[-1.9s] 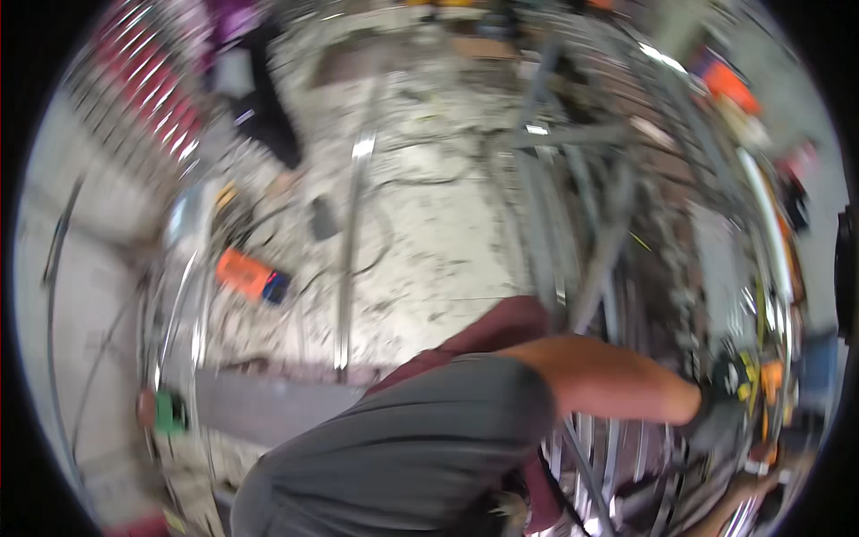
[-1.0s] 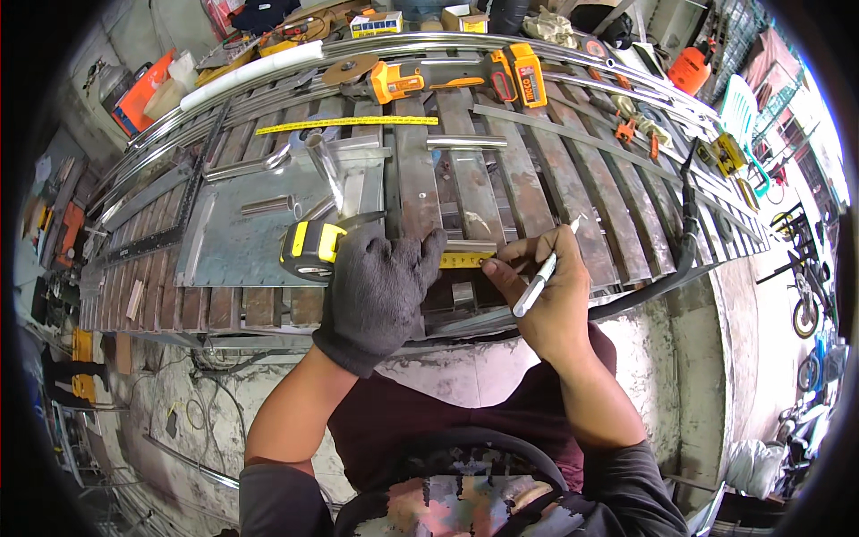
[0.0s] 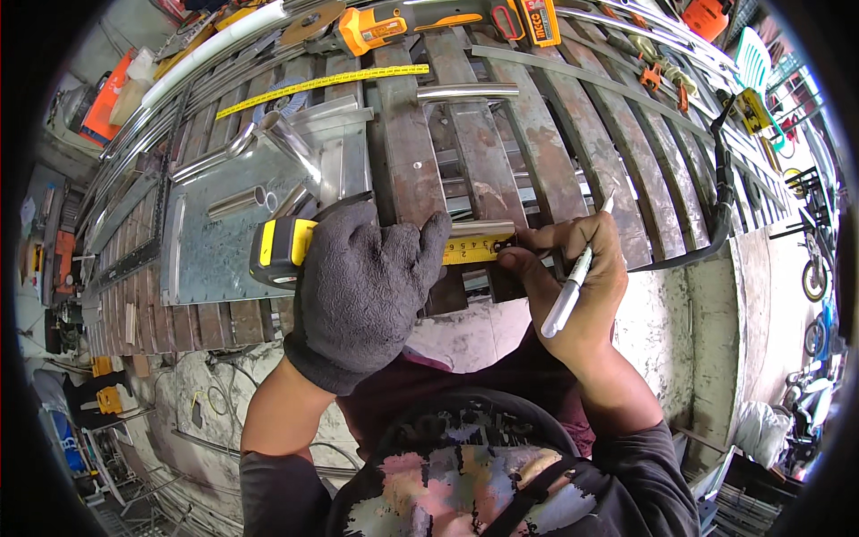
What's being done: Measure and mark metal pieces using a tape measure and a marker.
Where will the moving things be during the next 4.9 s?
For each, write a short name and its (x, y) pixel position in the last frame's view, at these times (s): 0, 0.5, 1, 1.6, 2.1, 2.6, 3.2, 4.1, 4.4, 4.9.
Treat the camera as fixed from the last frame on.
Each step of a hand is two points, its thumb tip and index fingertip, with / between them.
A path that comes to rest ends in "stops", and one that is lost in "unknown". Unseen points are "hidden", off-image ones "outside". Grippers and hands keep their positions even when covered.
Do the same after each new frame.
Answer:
black and yellow tape measure: (285, 250) (290, 222) (335, 201) (315, 206) (302, 211) (300, 216) (308, 206) (303, 206) stops
white long-nib marker: (574, 278) (574, 268) (587, 259) (578, 262) (565, 259) (559, 259) (568, 252) (549, 249) stops
short steel tube: (472, 228) (470, 227) (491, 227) (478, 223) (466, 221) (463, 217) (472, 217) (468, 225) stops
left hand: (410, 261)/(432, 216) (417, 262)/(435, 214) (431, 252)/(439, 206) (412, 263)/(436, 208) (378, 261)/(425, 203) (378, 259)/(426, 205) (378, 253)/(437, 203) (381, 256)/(432, 209) (381, 258)/(430, 211) (374, 268)/(424, 218)
right hand: (517, 250)/(566, 256) (506, 250)/(563, 244) (521, 251)/(570, 238) (517, 251)/(567, 232) (514, 238)/(561, 238) (513, 247)/(557, 239) (523, 244)/(570, 235) (514, 259)/(515, 211) (507, 263)/(509, 208) (503, 264)/(505, 210)

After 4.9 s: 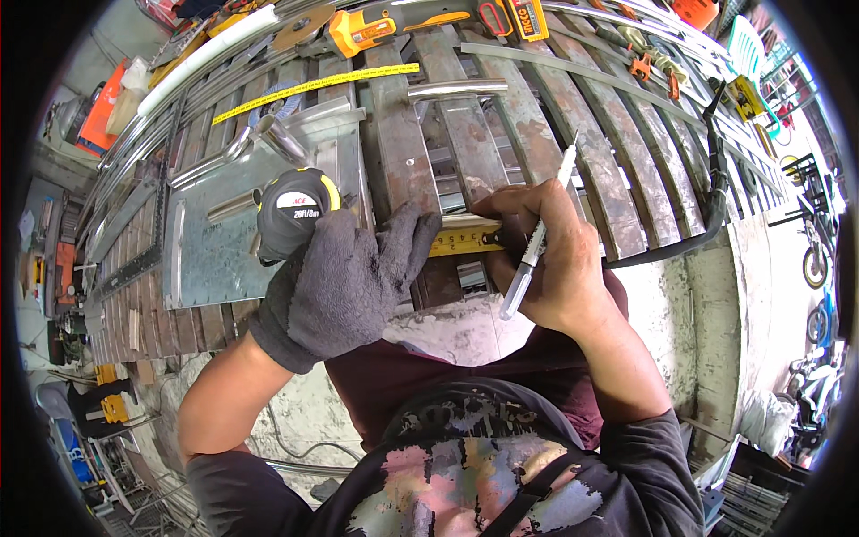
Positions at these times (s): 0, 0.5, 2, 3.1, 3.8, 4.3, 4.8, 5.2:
white long-nib marker: (537, 236) (542, 234) (515, 254) (630, 234) (586, 198) (592, 185) (595, 198) (588, 200)
left hand: (371, 264)/(419, 213) (368, 262)/(419, 214) (357, 261)/(409, 215) (351, 258)/(401, 216) (351, 263)/(401, 217) (345, 262)/(397, 218) (344, 271)/(397, 221) (351, 268)/(399, 217)
right hand: (498, 256)/(497, 202) (497, 257)/(504, 204) (492, 261)/(495, 236) (573, 201)/(554, 165) (485, 222)/(498, 212) (492, 218)/(505, 202) (488, 222)/(501, 202) (494, 219)/(494, 203)

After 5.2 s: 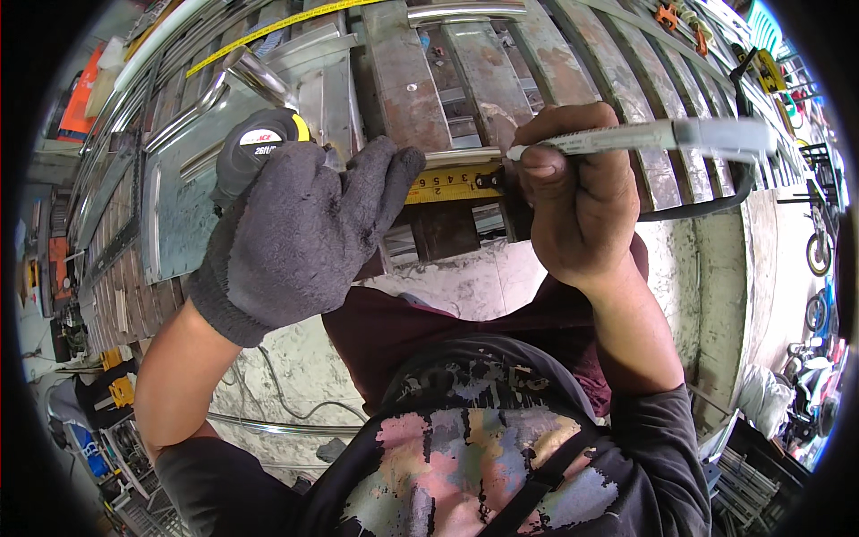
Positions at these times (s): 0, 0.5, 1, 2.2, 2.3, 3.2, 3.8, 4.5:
black and yellow tape measure: (262, 150) (294, 166) (322, 181) (145, 191) stops
white long-nib marker: (634, 137) (538, 208) (556, 194) outside outside (639, 232) (627, 217) (613, 191)
short steel tube: (451, 157) (452, 157) (466, 141) (466, 142) (466, 142) (472, 157) (455, 145) (455, 139)
loose yellow measuring tape strip: (287, 20) (287, 20) (287, 20) outside outside (564, 189) (544, 176) (536, 171)
left hand: (343, 216)/(399, 152) (358, 217)/(351, 125) (334, 229)/(344, 121) (160, 180)/(106, 185) (140, 197)/(104, 193) (453, 190)/(475, 128) (446, 167)/(452, 140) (433, 163)/(446, 130)
right hand: (519, 152)/(518, 133) (466, 215)/(478, 136) (500, 149)/(507, 139) outside outside (585, 202)/(626, 198) (573, 186)/(619, 186) (569, 155)/(609, 159)

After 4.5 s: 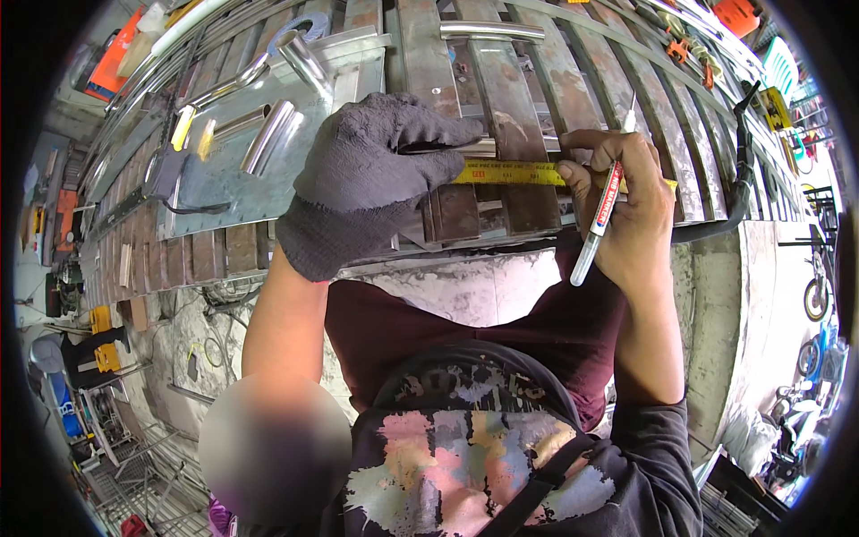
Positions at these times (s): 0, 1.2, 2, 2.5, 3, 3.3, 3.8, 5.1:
white long-nib marker: (607, 201) (588, 177) (568, 162) (571, 170) (564, 170) (566, 169) (571, 173) (570, 197)
short steel tube: (468, 146) (472, 122) (471, 126) (469, 123) (466, 121) (467, 120) stops
loose yellow measuring tape strip: (537, 173) (519, 167) (508, 161) stops
right hand: (570, 167)/(605, 171) (552, 135)/(568, 125) (534, 131)/(547, 118) (529, 137)/(553, 125) (528, 135)/(551, 131) (522, 133)/(547, 129) (522, 135)/(552, 131) (532, 140)/(533, 109)

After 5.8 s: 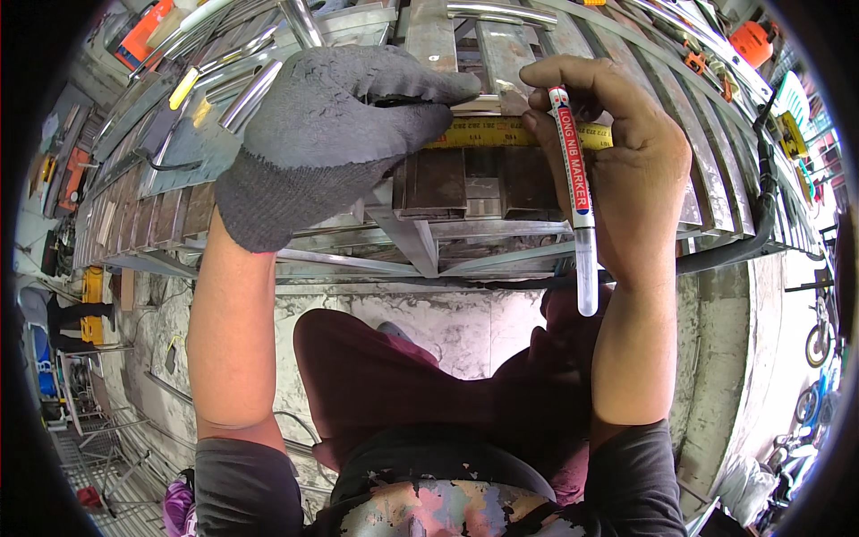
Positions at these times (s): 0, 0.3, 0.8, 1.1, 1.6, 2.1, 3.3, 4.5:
white long-nib marker: (574, 181) (573, 183) (643, 137) (656, 120) (653, 120) (651, 117) stops
left hand: (435, 113)/(452, 89) (437, 113)/(452, 86) (435, 113)/(453, 87) (435, 117)/(454, 88) (438, 117)/(452, 88) (437, 118)/(455, 89) (433, 116)/(449, 93) (431, 121)/(440, 102)
right hand: (537, 113)/(531, 69) (538, 117)/(526, 73) (546, 89)/(523, 57) (550, 83)/(531, 76) (535, 103)/(541, 101) (530, 101)/(538, 106) (521, 107)/(536, 110) (523, 103)/(532, 106)

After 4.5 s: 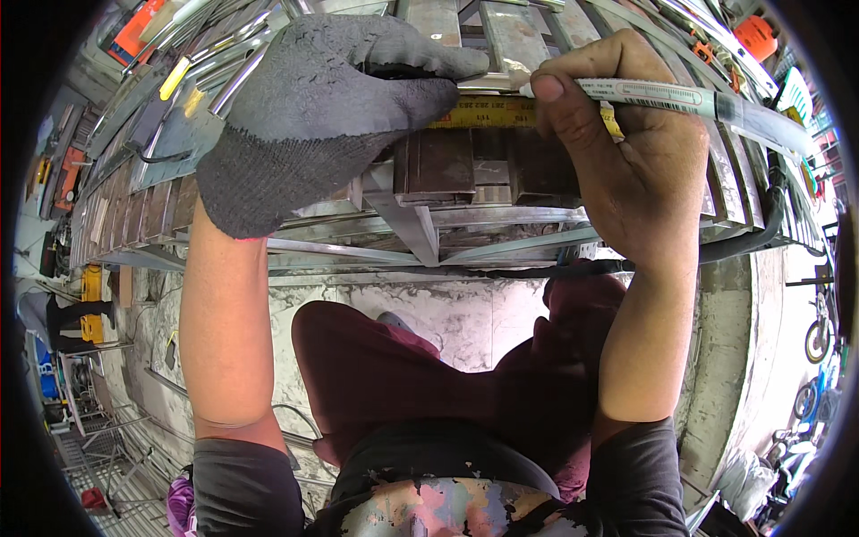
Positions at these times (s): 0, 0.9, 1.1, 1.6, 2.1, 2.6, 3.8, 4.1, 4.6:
white long-nib marker: (664, 98) (663, 95) (663, 94) (693, 104) (578, 153) (554, 145) (563, 155) (566, 155) (573, 156)
short steel tube: (479, 83) (479, 82) (479, 82) (478, 84) (454, 88) (437, 90) (438, 90) (268, 50) (184, 110)
loose yellow measuring tape strip: (502, 111) (502, 112) (502, 112) (503, 113) (533, 123) (508, 133) (514, 139) (507, 141) (505, 139)
left hand: (434, 101)/(444, 82) (435, 95)/(443, 79) (433, 95)/(441, 79) (437, 99)/(451, 74) (434, 97)/(467, 35) (354, 270)/(275, 178) (412, 104)/(430, 53) (285, 66)/(300, 29) (209, 117)/(201, 94)
right hand: (535, 81)/(544, 86) (533, 82)/(546, 87) (535, 81)/(547, 84) (584, 47)/(581, 49) (552, 128)/(570, 106) (544, 130)/(559, 109) (548, 138)/(565, 111) (549, 139)/(561, 108) (553, 145)/(567, 112)

